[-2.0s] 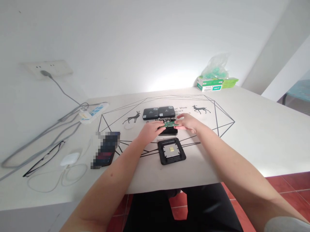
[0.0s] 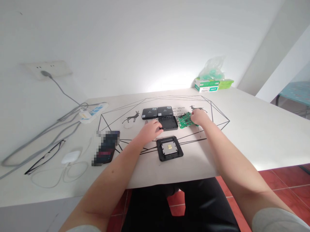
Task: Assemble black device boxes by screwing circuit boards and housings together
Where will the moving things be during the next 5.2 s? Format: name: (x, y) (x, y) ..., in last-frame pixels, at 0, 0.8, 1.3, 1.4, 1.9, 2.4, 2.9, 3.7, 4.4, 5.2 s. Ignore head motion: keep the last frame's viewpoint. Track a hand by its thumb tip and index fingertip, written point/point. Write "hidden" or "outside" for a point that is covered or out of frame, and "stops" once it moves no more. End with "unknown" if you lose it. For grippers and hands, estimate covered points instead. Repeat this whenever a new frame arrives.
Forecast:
green and black screwdriver: (197, 124) (200, 121) (188, 112) (181, 112) (172, 127) (172, 134) (173, 140) (172, 141) hidden (166, 137)
left hand: (162, 130)/(161, 129) (166, 141)/(165, 133) (170, 158)/(166, 150) (170, 156)/(166, 149) (171, 150)/(169, 137) (169, 149)/(162, 135) stops
right hand: (192, 119)/(190, 118) (195, 122)/(200, 119) (189, 107)/(189, 100) (182, 109)/(183, 100) (165, 122)/(164, 110) (164, 124)/(162, 113) (162, 125)/(160, 118) (166, 118)/(163, 117) (168, 116)/(164, 118) (159, 118)/(158, 118)

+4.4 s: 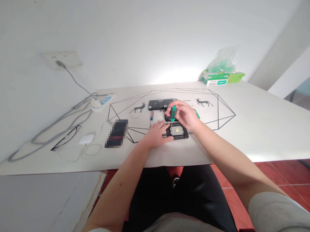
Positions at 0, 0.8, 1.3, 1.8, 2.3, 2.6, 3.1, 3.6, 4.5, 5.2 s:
left hand: (173, 138)/(170, 124) (172, 138)/(169, 124) (172, 139)/(169, 125) (171, 139)/(169, 130) (172, 140)/(169, 124) (172, 142)/(169, 124) (172, 141)/(170, 124) (172, 141)/(169, 124) (170, 132)/(171, 126) (169, 132)/(170, 126)
right hand: (175, 106)/(171, 107) (166, 107)/(165, 107) (165, 112)/(163, 108) (168, 106)/(165, 108) (173, 103)/(170, 105) (171, 107)/(167, 103) (170, 108)/(167, 103) (168, 106)/(169, 103) (172, 102)/(168, 103) (166, 106)/(167, 103)

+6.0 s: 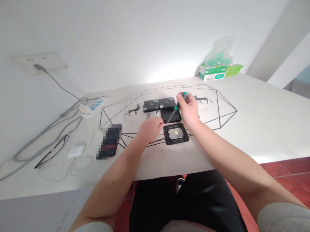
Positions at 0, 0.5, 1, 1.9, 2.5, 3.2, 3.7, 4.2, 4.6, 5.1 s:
green and black screwdriver: (178, 105) (177, 107) (177, 110) (177, 111) (177, 113) (182, 112) (179, 113) (179, 112) (180, 110) (179, 110)
left hand: (162, 124)/(162, 127) (154, 118)/(155, 111) (173, 143)/(172, 128) (171, 141)/(169, 135) (171, 141)/(169, 135) (171, 141)/(170, 129) stops
right hand: (177, 94)/(179, 96) (175, 96)/(176, 97) (173, 102)/(171, 97) (172, 104)/(170, 99) (169, 106)/(170, 105) (182, 99)/(182, 103) (178, 102)/(174, 103) (176, 103)/(175, 103) (180, 97)/(179, 100) (179, 95)/(178, 99)

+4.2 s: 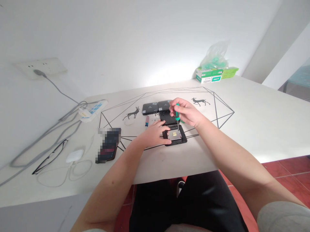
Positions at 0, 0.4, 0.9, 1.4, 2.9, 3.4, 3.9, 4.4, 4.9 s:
left hand: (171, 144)/(170, 132) (171, 144)/(170, 131) (171, 143)/(170, 131) (171, 143)/(170, 131) (173, 147)/(167, 122) (173, 147)/(167, 122) (173, 146)/(168, 122) stops
right hand: (175, 106)/(174, 106) (178, 100)/(177, 103) (178, 98)/(176, 102) (178, 96)/(174, 101) (176, 100)/(178, 102) (179, 98)/(179, 100) (177, 95)/(173, 102) (180, 92)/(177, 99) (177, 101)/(173, 98)

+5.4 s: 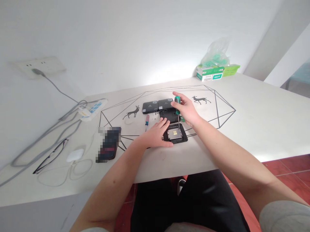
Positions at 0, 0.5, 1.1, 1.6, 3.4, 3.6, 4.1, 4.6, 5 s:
green and black screwdriver: (178, 108) (178, 107) (179, 105) (179, 106) (175, 121) (178, 119) (182, 119) stops
left hand: (174, 145)/(169, 122) (175, 141)/(171, 123) (157, 121)/(160, 123) (162, 123)/(161, 115) (176, 143)/(174, 119) (176, 143)/(172, 120) (176, 144)/(172, 120) (175, 143)/(173, 119) (176, 144)/(174, 119)
right hand: (170, 102)/(173, 95) (176, 96)/(178, 94) (179, 94)/(182, 92) (177, 94)/(180, 93) (168, 115)/(165, 114) (177, 110)/(173, 112) (183, 108)/(183, 110) (181, 107)/(180, 112) (180, 109)/(180, 112)

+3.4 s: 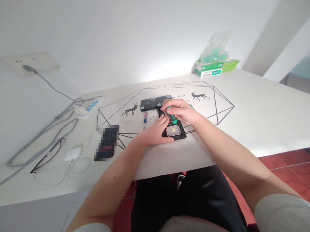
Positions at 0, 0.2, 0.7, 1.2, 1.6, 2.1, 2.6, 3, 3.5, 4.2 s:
green and black screwdriver: (173, 118) (176, 116) (180, 116) (179, 116) (179, 118) (177, 115) stops
right hand: (166, 112)/(163, 111) (175, 106)/(171, 109) (182, 104)/(181, 107) (179, 104)/(178, 109) (178, 105)/(179, 109) (178, 106)/(176, 106) (176, 103)/(176, 107) (177, 106)/(174, 107) (177, 106)/(172, 107) (174, 100)/(171, 105)

